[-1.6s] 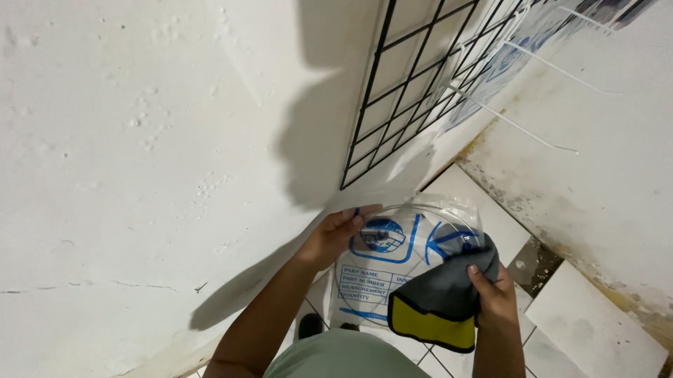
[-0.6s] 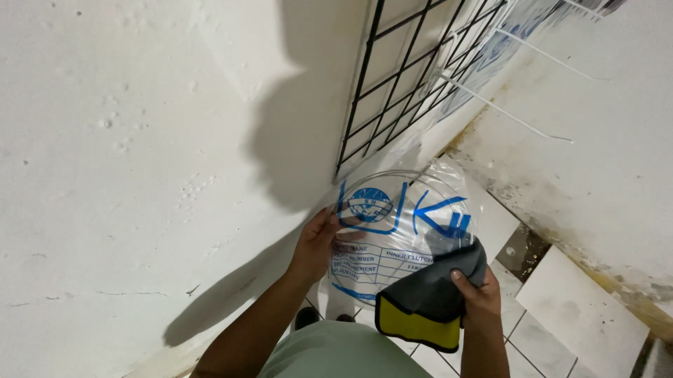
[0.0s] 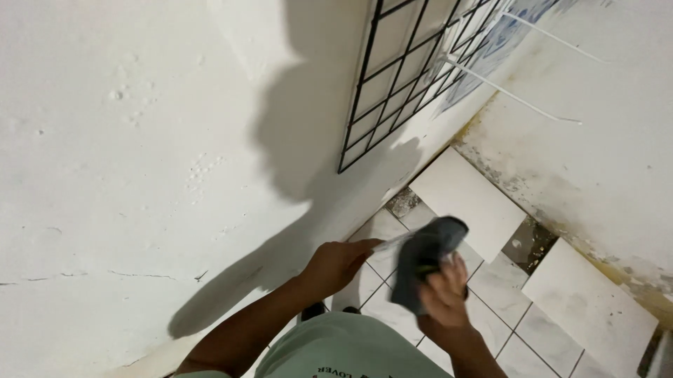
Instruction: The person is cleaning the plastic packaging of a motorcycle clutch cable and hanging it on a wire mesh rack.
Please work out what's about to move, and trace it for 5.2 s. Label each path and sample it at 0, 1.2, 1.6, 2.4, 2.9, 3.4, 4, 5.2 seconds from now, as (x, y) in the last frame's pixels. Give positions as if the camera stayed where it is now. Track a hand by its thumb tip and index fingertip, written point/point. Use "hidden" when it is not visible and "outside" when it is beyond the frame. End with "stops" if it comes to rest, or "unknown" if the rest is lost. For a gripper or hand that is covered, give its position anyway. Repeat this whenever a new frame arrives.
clutch cable in clear blue-printed plastic bag: (393, 248) (395, 221) (417, 217) (411, 217) (399, 234) (396, 223) (408, 215) (405, 219)
gray and yellow cleaning cloth: (423, 262) (418, 222) (461, 224) (449, 226) (434, 245) (422, 232) (499, 228) (485, 233)
left hand: (363, 256)/(375, 238) (389, 220)/(390, 219) (392, 209)/(404, 197) (390, 216)/(398, 197) (401, 211)/(409, 207) (399, 208)/(409, 199) (375, 182)/(385, 181) (346, 181)/(355, 183)
right hand: (427, 284)/(429, 269) (423, 229)/(418, 201) (474, 211)/(479, 188) (468, 215)/(467, 174) (453, 245)/(446, 206) (428, 230)/(435, 191) (514, 218)/(527, 194) (504, 222)/(514, 206)

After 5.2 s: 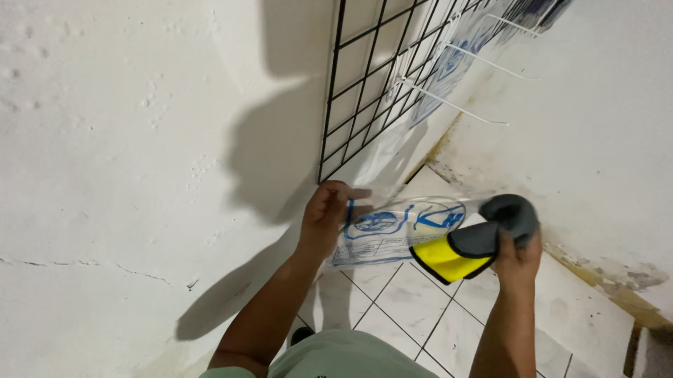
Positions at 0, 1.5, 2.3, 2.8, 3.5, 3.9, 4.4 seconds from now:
clutch cable in clear blue-printed plastic bag: (400, 229) hidden (400, 252) (393, 280) (389, 286) (399, 232) (410, 203)
gray and yellow cleaning cloth: (475, 240) (406, 273) (454, 275) (424, 291) (430, 298) (439, 240) (439, 210)
left hand: (343, 193)/(351, 195) (427, 236)/(426, 236) (370, 231)/(372, 228) (380, 275)/(380, 268) (370, 279)/(378, 255) (411, 219)/(417, 205) (422, 182)/(425, 165)
right hand: (493, 229)/(501, 214) (425, 255)/(426, 237) (467, 268)/(474, 257) (438, 289)/(435, 268) (439, 291)/(433, 262) (447, 239)/(443, 208) (449, 195)/(448, 175)

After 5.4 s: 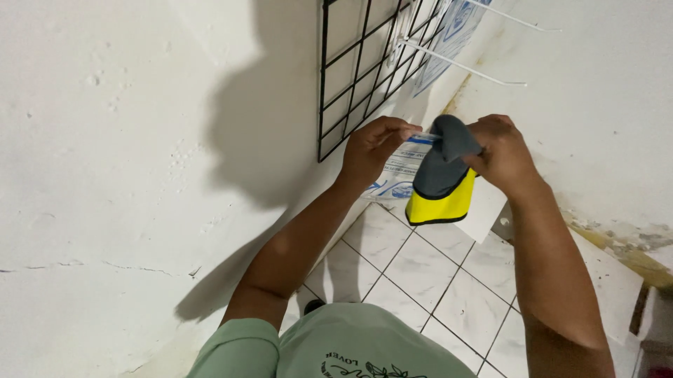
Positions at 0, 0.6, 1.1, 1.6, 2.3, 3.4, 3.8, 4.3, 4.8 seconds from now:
clutch cable in clear blue-printed plastic bag: (405, 166) (425, 156) (440, 152) (427, 165) (428, 173) (436, 184) (424, 185) (437, 165) (437, 168)
gray and yellow cleaning cloth: (443, 173) (481, 162) (485, 170) (457, 190) (435, 203) (510, 171) (489, 164) (548, 249) (453, 186)
left hand: (407, 134)/(414, 128) (394, 128)/(396, 123) (376, 135)/(380, 135) (435, 163)/(421, 113) (440, 151)/(442, 149) (397, 190)/(394, 148) (399, 171)/(417, 152) (365, 165)/(365, 138) (370, 173)/(370, 147)
right hand: (454, 149)/(463, 150) (497, 149)/(494, 131) (525, 155)/(509, 132) (470, 166)/(470, 160) (464, 187)/(463, 182) (533, 158)/(506, 125) (515, 158)/(491, 123) (609, 246)/(628, 221) (442, 174)/(458, 154)

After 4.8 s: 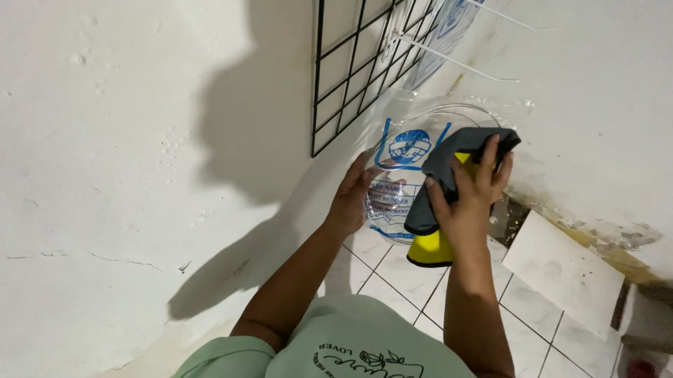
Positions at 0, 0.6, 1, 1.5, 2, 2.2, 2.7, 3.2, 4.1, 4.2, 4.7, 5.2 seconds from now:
clutch cable in clear blue-printed plastic bag: (433, 171) (443, 175) (441, 175) (430, 178) (419, 175) (432, 180) (442, 190) (424, 179) (460, 159) (462, 158) (451, 160) (441, 149)
gray and yellow cleaning cloth: (450, 189) (458, 178) (450, 175) (445, 184) (444, 207) (395, 224) (400, 220) (449, 222) (479, 241) (479, 240) (469, 222) (458, 211)
left hand: (367, 176)/(367, 151) (382, 180)/(382, 152) (380, 181)/(380, 153) (367, 184)/(369, 157) (359, 184)/(362, 159) (364, 188)/(368, 164) (370, 194)/(377, 170) (358, 189)/(363, 164) (375, 207)/(375, 159) stops
right hand: (439, 177)/(455, 158) (465, 155)/(459, 148) (452, 151)/(436, 135) (453, 157)/(439, 141) (458, 181)/(450, 162) (417, 196)/(404, 178) (418, 187)/(408, 170) (467, 194)/(462, 175) (499, 217)/(516, 213) (499, 217)/(517, 213) (482, 201)/(485, 185) (469, 182)/(466, 167)

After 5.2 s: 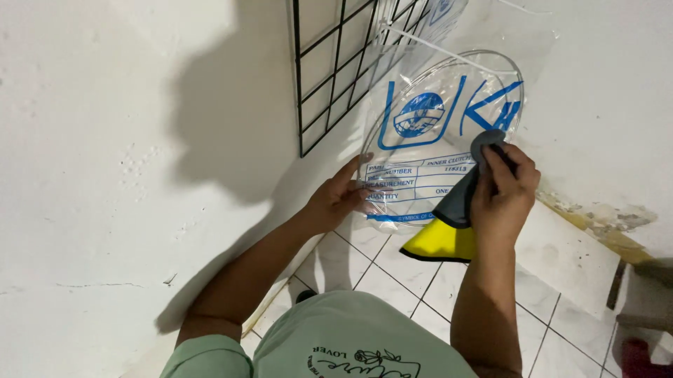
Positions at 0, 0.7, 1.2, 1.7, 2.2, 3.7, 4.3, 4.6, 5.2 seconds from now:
clutch cable in clear blue-printed plastic bag: (440, 136) (441, 132) (434, 132) (427, 129) (430, 128) (431, 137) (433, 134) (427, 135) (454, 152)
gray and yellow cleaning cloth: (457, 202) (399, 229) (399, 215) (419, 204) (409, 219) (464, 176) (411, 244) (463, 217) (483, 212)
left hand: (366, 195)/(368, 152) (365, 188)/(366, 150) (363, 188)/(361, 147) (363, 186)/(359, 143) (362, 186)/(359, 146) (360, 185)/(366, 150) (355, 180)/(353, 140) (356, 183)/(356, 142) (368, 185)/(361, 140)
right hand: (469, 171)/(466, 155) (414, 217)/(404, 199) (417, 225)/(406, 207) (429, 221)/(419, 201) (420, 190)/(411, 173) (491, 125)/(487, 110) (421, 224)/(409, 211) (478, 192)/(476, 175) (504, 184)/(519, 173)

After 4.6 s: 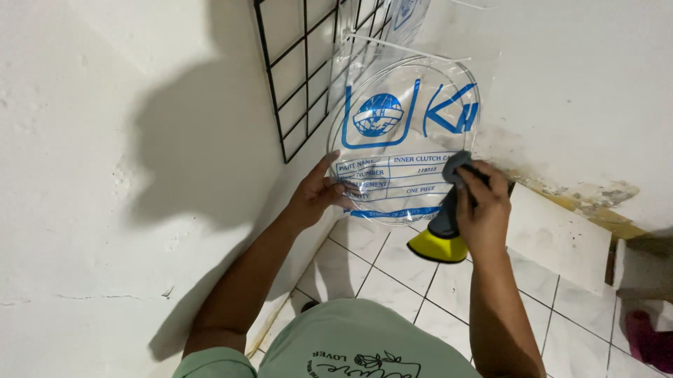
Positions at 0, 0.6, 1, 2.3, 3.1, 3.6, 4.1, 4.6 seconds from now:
clutch cable in clear blue-printed plastic bag: (405, 136) (432, 151) (370, 186) (408, 178) (414, 182) (417, 185) (417, 190) (410, 192)
gray and yellow cleaning cloth: (446, 212) (464, 206) (387, 235) (458, 243) (451, 207) (408, 192) stops
left hand: (341, 188)/(337, 149) (352, 189)/(342, 146) (356, 247)/(366, 190) (346, 195)/(353, 164) (356, 197)/(361, 164) (360, 202)/(367, 171) (359, 206)/(368, 179) (359, 206)/(370, 183)
right hand: (457, 187)/(453, 171) (481, 177)/(494, 166) (382, 239)/(392, 222) (480, 216)/(476, 204) (461, 186)/(468, 164) (405, 165)/(387, 156) (410, 161)/(392, 155) (418, 157)/(400, 151)

